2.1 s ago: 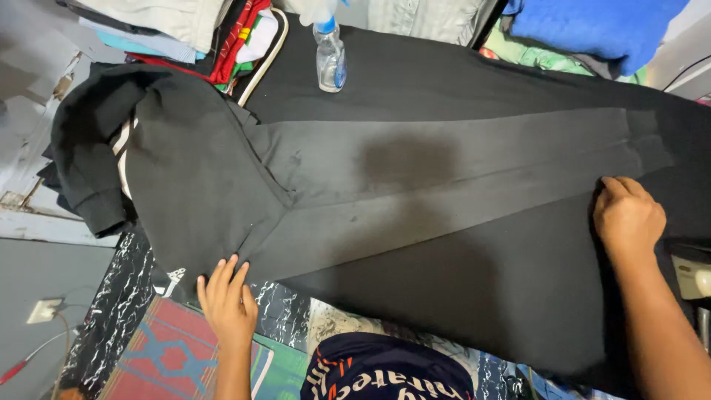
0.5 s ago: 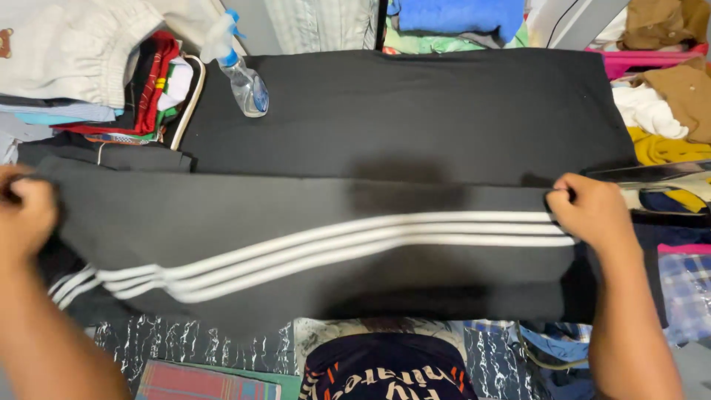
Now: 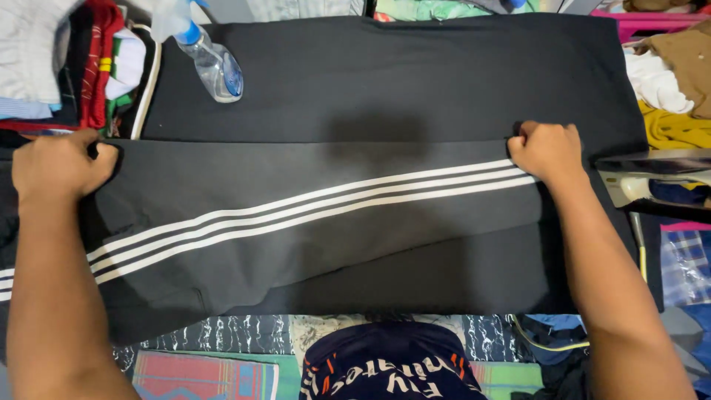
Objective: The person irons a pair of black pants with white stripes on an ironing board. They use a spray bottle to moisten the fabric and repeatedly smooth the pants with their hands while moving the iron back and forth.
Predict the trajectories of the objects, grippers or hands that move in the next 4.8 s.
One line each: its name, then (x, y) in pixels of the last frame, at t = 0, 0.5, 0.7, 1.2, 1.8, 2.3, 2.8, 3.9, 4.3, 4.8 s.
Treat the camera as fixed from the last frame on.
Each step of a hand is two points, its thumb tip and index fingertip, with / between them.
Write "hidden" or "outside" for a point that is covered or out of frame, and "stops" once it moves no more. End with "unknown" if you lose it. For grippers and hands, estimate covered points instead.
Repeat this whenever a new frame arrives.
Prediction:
black pants with white stripes: (267, 220) (282, 210) (279, 215) (279, 215) (283, 210) (283, 216) (307, 210) stops
left hand: (105, 148)/(102, 144) (155, 206)/(127, 186) (163, 228)/(108, 202) (129, 303)/(100, 303) (91, 316)/(87, 325) (74, 329)/(77, 330) (164, 259)/(121, 257) (400, 243)/(387, 187) (412, 246)/(424, 204) (451, 252)/(454, 211)
right hand: (521, 139)/(526, 147) (503, 168)/(532, 142) (496, 165)/(528, 139) (536, 208)/(526, 181) (561, 194)/(545, 186) (581, 190)/(563, 180) (555, 184)/(558, 164) (516, 189)/(546, 152) (550, 191)/(575, 160) outside

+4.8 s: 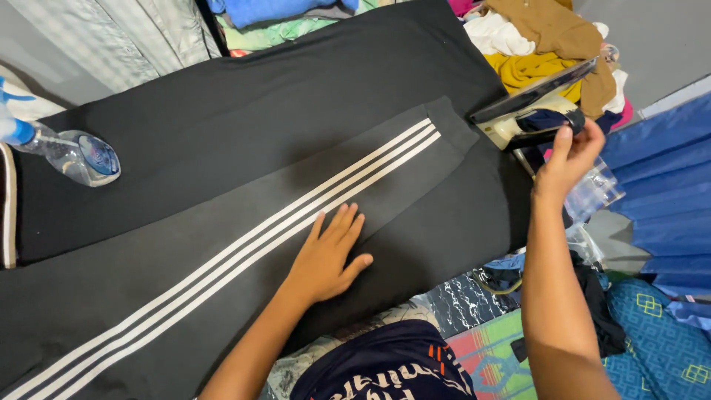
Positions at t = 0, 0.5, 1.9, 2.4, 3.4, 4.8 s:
clothes iron with yellow cord: (535, 110) (481, 128) (407, 144) (410, 151) (402, 161) (365, 186)
left hand: (369, 255)/(360, 215) (360, 203)/(341, 164) (357, 211)/(332, 163) (357, 211)/(332, 161) (346, 215)/(314, 162) (290, 312)/(262, 264)
right hand: (570, 131)/(583, 123) (487, 105)/(507, 102) (412, 116)/(433, 118) (403, 137)/(424, 134) (379, 151)/(399, 143) (372, 200)/(399, 196)

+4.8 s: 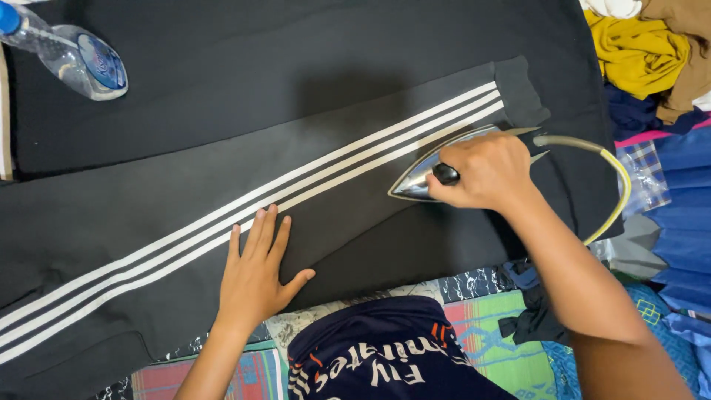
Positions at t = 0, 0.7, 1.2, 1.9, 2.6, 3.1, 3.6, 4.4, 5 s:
clothes iron with yellow cord: (455, 169) (446, 163) (443, 164) (443, 165) (443, 161) (429, 180) (404, 196) (357, 227) (423, 172)
left hand: (314, 272)/(290, 218) (298, 283)/(274, 228) (296, 287)/(272, 233) (296, 288)/(271, 234) (289, 290)/(261, 238) (239, 296)/(197, 248) (237, 295)/(194, 250) (234, 292)/(189, 246) (329, 248)/(288, 202)
right hand: (425, 172)/(457, 172) (421, 153)/(453, 164) (418, 157)/(451, 168) (417, 157)/(452, 169) (419, 150)/(449, 163) (403, 174)/(434, 180) (372, 210)/(400, 211) (319, 255)/(342, 253) (394, 174)/(424, 174)

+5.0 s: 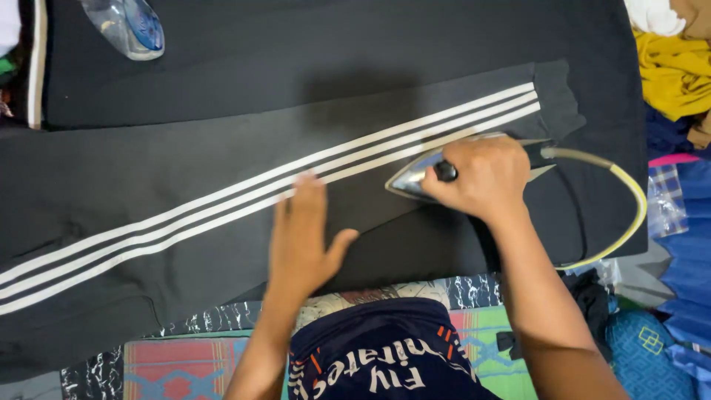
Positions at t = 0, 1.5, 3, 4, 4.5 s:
black pants with white stripes: (250, 198) (250, 198) (138, 236) (248, 203) (245, 218)
clothes iron with yellow cord: (458, 171) (445, 175) (302, 222) (352, 209) (444, 174)
left hand: (353, 234)/(320, 183) (326, 252)/(296, 208) (46, 336)/(50, 342) (74, 341)/(56, 353) unknown
right hand: (428, 169)/(458, 173) (413, 168)/(443, 176) (259, 241)/(279, 228) (298, 225)/(317, 220) (413, 159)/(437, 154)

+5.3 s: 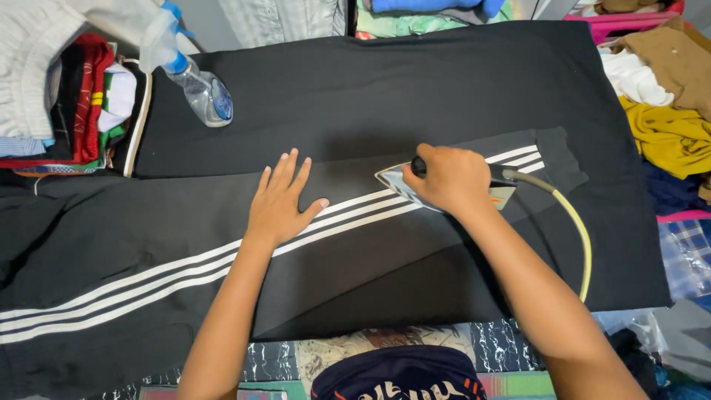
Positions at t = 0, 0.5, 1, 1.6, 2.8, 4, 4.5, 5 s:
black pants with white stripes: (267, 244) (267, 244) (267, 244) (267, 244) (267, 244) (267, 244) (267, 244) (335, 213)
clothes iron with yellow cord: (439, 184) (406, 171) (468, 129) (554, 30) (627, 86) (686, 248) stops
left hand: (328, 202)/(309, 161) (319, 200)/(295, 157) (314, 198)/(291, 158) (312, 188)/(290, 146) (309, 189)/(289, 147) (318, 179)/(299, 148) (453, 146)/(447, 122) (509, 138)/(504, 124)
right hand: (406, 175)/(429, 172) (366, 159)/(382, 158) (439, 93)/(458, 91) outside/(580, 1) (665, 88)/(648, 105) outside (530, 216)/(527, 215) (512, 204)/(508, 212)

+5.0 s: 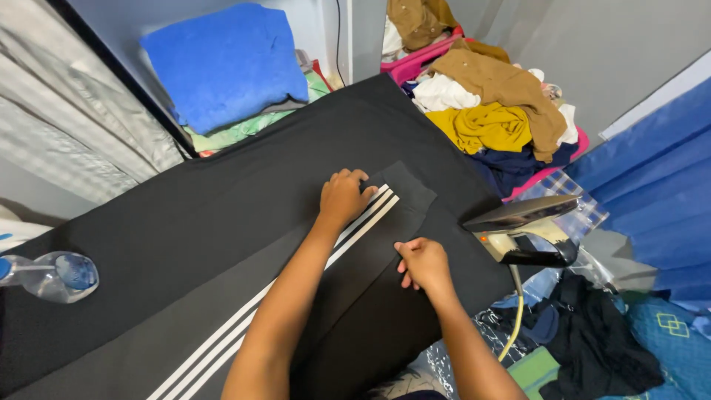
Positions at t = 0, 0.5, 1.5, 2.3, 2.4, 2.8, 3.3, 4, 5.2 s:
black pants with white stripes: (228, 344) (239, 342) (267, 287) (230, 334) (230, 334) (230, 334) (223, 339) (202, 354) (202, 354)
left hand: (372, 191)/(364, 180) (385, 184)/(379, 186) (383, 123)/(383, 124) (292, 197)/(282, 174) (252, 229)/(242, 210) (155, 308)/(142, 298) (107, 339)/(97, 342) outside outside
right hand: (398, 247)/(401, 254) (407, 252)/(409, 261) (417, 178)/(417, 185) (397, 208)/(410, 200) (382, 227)/(392, 215) (298, 327)/(299, 287) (296, 348)/(297, 299) (302, 342)/(300, 298) (302, 360)/(283, 328)

